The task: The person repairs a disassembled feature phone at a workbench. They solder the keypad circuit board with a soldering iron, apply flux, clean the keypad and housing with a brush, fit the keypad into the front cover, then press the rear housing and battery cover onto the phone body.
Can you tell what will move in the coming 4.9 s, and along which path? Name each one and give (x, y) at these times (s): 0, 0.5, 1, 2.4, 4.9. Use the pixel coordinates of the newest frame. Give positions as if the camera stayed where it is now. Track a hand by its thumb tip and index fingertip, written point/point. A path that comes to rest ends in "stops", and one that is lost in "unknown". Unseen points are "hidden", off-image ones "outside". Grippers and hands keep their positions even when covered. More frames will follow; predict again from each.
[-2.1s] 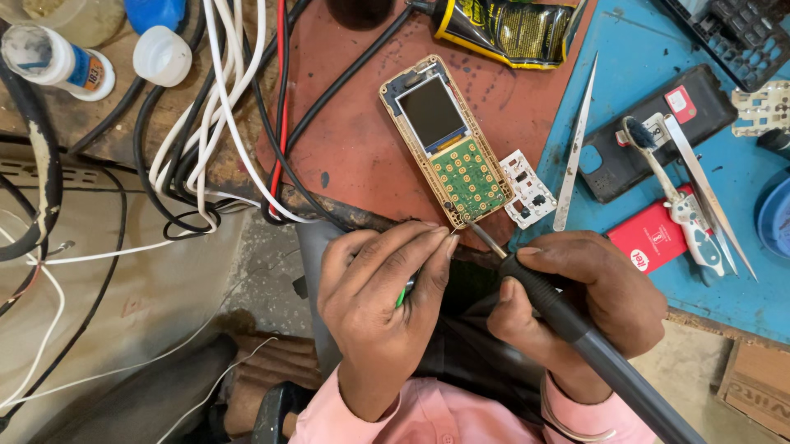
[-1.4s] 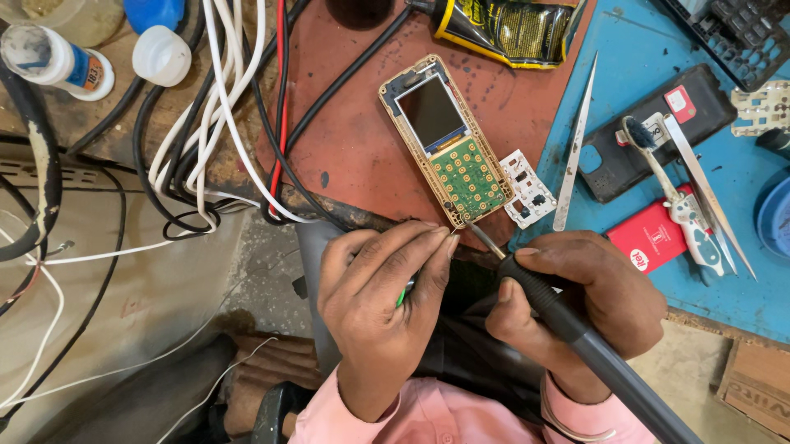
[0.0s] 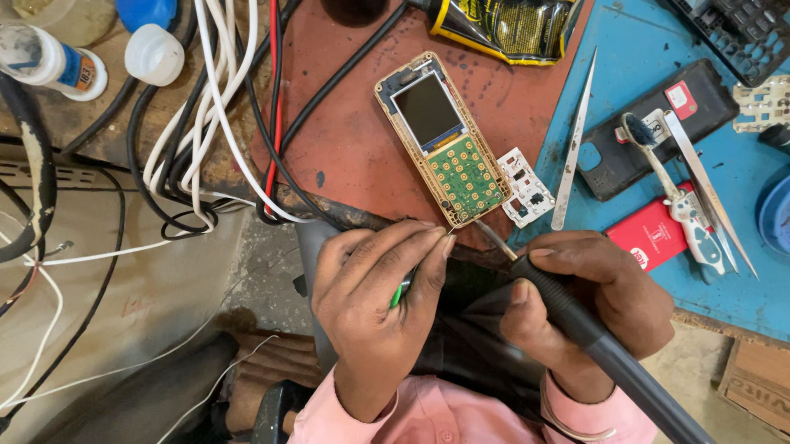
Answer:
black soldering iron: (588, 333) (537, 302) (543, 279) (507, 269) hidden
green solder wire spool: (399, 294) (391, 277) (379, 252) (371, 243) hidden
left hand: (453, 241)/(443, 227) (443, 236)/(433, 218) (413, 203)/(401, 189) (402, 201)/(393, 186) unknown
right hand: (524, 279)/(557, 255) (553, 279)/(599, 252) (484, 231)/(510, 211) (450, 226)/(473, 204) (602, 315)/(699, 309)

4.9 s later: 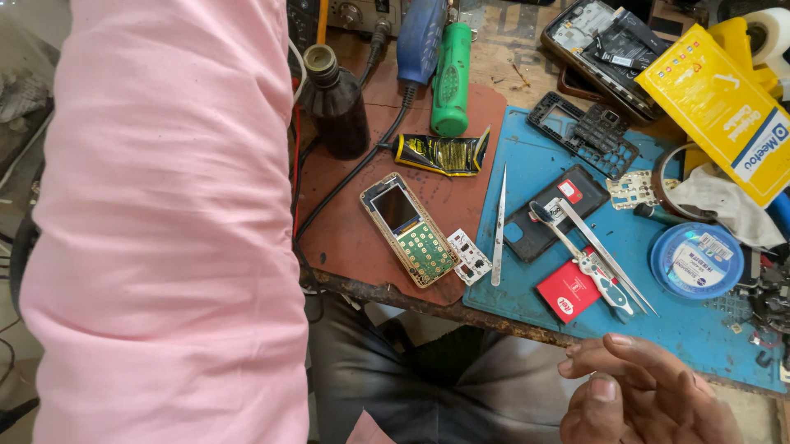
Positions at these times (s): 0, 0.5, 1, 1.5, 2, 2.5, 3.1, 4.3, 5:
white keypad dome sheet: (468, 257) (468, 257) (468, 257) (468, 257) (474, 266) (428, 293) (409, 257) stops
black and yellow glue tube: (441, 153) (441, 153) (441, 153) (441, 153) (441, 153) (441, 153) (441, 153) (454, 142) (654, 270)
right hand: (616, 377)/(699, 359) (609, 378)/(685, 366) (607, 370)/(674, 365) (486, 302)/(499, 265) (504, 278)/(511, 246) (496, 321)/(521, 301) (516, 145)/(522, 113) (472, 185)/(475, 168) (641, 270)/(652, 258)

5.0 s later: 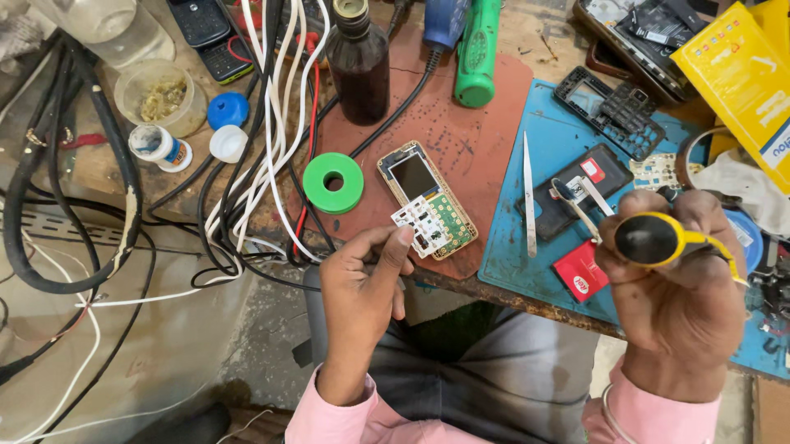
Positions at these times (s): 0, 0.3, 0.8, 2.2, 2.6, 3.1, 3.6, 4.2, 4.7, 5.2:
white keypad dome sheet: (421, 227) (422, 226) (427, 228) (392, 217) (395, 219) stops
black and yellow glue tube: (679, 243) (563, 241) (528, 244) (598, 253) (496, 200) (499, 195) (482, 204) (584, 161) (657, 234) (506, 248)
left hand: (403, 236)/(412, 236) (403, 236)/(412, 238) (409, 237)/(415, 236) (371, 223)/(385, 229) (372, 224)/(386, 227) stops
right hand: (665, 243)/(677, 231) (581, 235)/(564, 216) (545, 240)/(526, 222) (585, 240)/(575, 242) (508, 199)/(498, 187) (510, 195)/(496, 179) (488, 203)/(481, 188) (615, 182)/(601, 150) (651, 252)/(643, 216) (507, 252)/(513, 228)

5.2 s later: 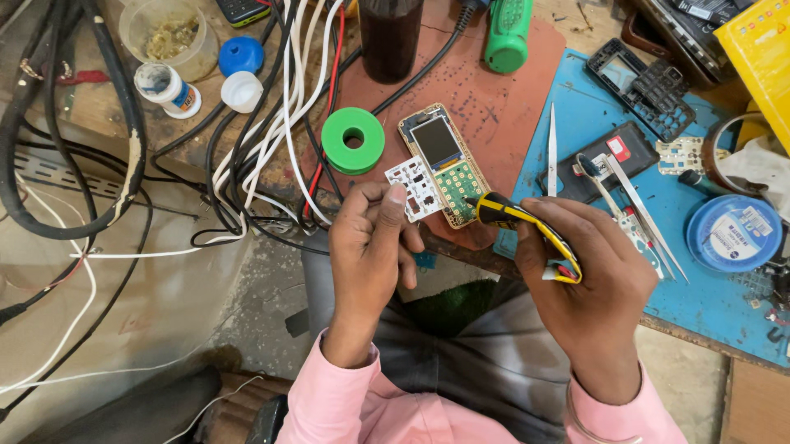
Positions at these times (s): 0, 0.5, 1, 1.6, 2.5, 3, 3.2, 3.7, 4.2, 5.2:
black and yellow glue tube: (528, 222) (522, 220) (537, 214) (537, 222) (529, 237) (547, 244) (542, 244) (542, 244) (696, 200) (561, 64)
right hand: (527, 227)/(536, 203) (525, 222)/(534, 202) (534, 218)/(542, 199) (539, 228)/(547, 208) (526, 241)/(533, 218) (537, 243)/(547, 223) (532, 244)/(542, 224) (532, 243)/(542, 223) (687, 206)/(693, 191) (541, 187)/(562, 191)

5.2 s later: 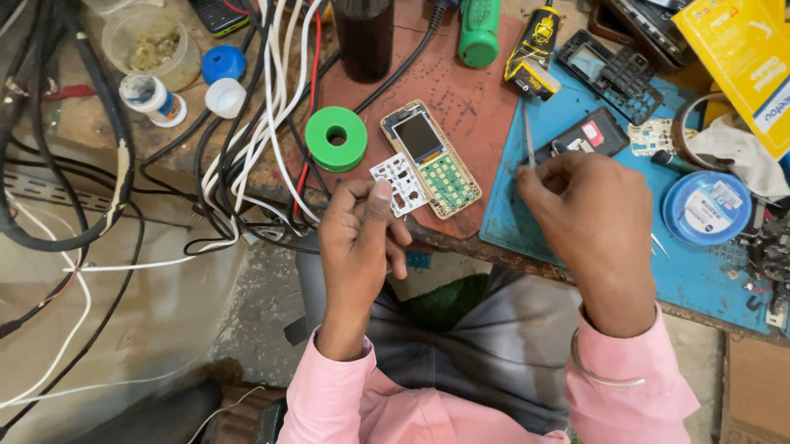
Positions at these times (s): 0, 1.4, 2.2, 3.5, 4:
white keypad dome sheet: (399, 185) (399, 187) (399, 187) (419, 239) (437, 252)
steel tweezers: (530, 146) (528, 234) (502, 255) (511, 198) (487, 198)
left hand: (381, 189)/(389, 195) (382, 190)/(390, 196) (382, 189)/(390, 196) (401, 238)/(400, 228) (430, 250)/(418, 245)
right hand: (524, 174)/(544, 178) (507, 221)/(523, 210) (490, 240)/(496, 229) (488, 246)/(497, 198) (471, 248)/(474, 192)

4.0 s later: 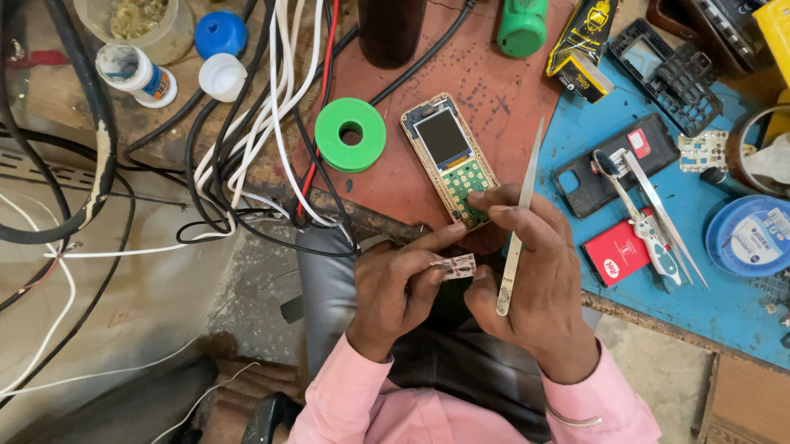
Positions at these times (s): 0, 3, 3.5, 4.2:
white keypad dome sheet: (453, 266) (393, 294) (404, 290) (402, 286)
steel tweezers: (520, 222) outside (540, 230) (536, 212)
left hand: (445, 264)/(432, 256) (376, 305)/(367, 284) (389, 294)/(382, 282) (387, 294)/(380, 281)
right hand: (490, 263)/(503, 211) (600, 21)/(597, 18) (524, 247)/(528, 244) (517, 241)/(519, 228)

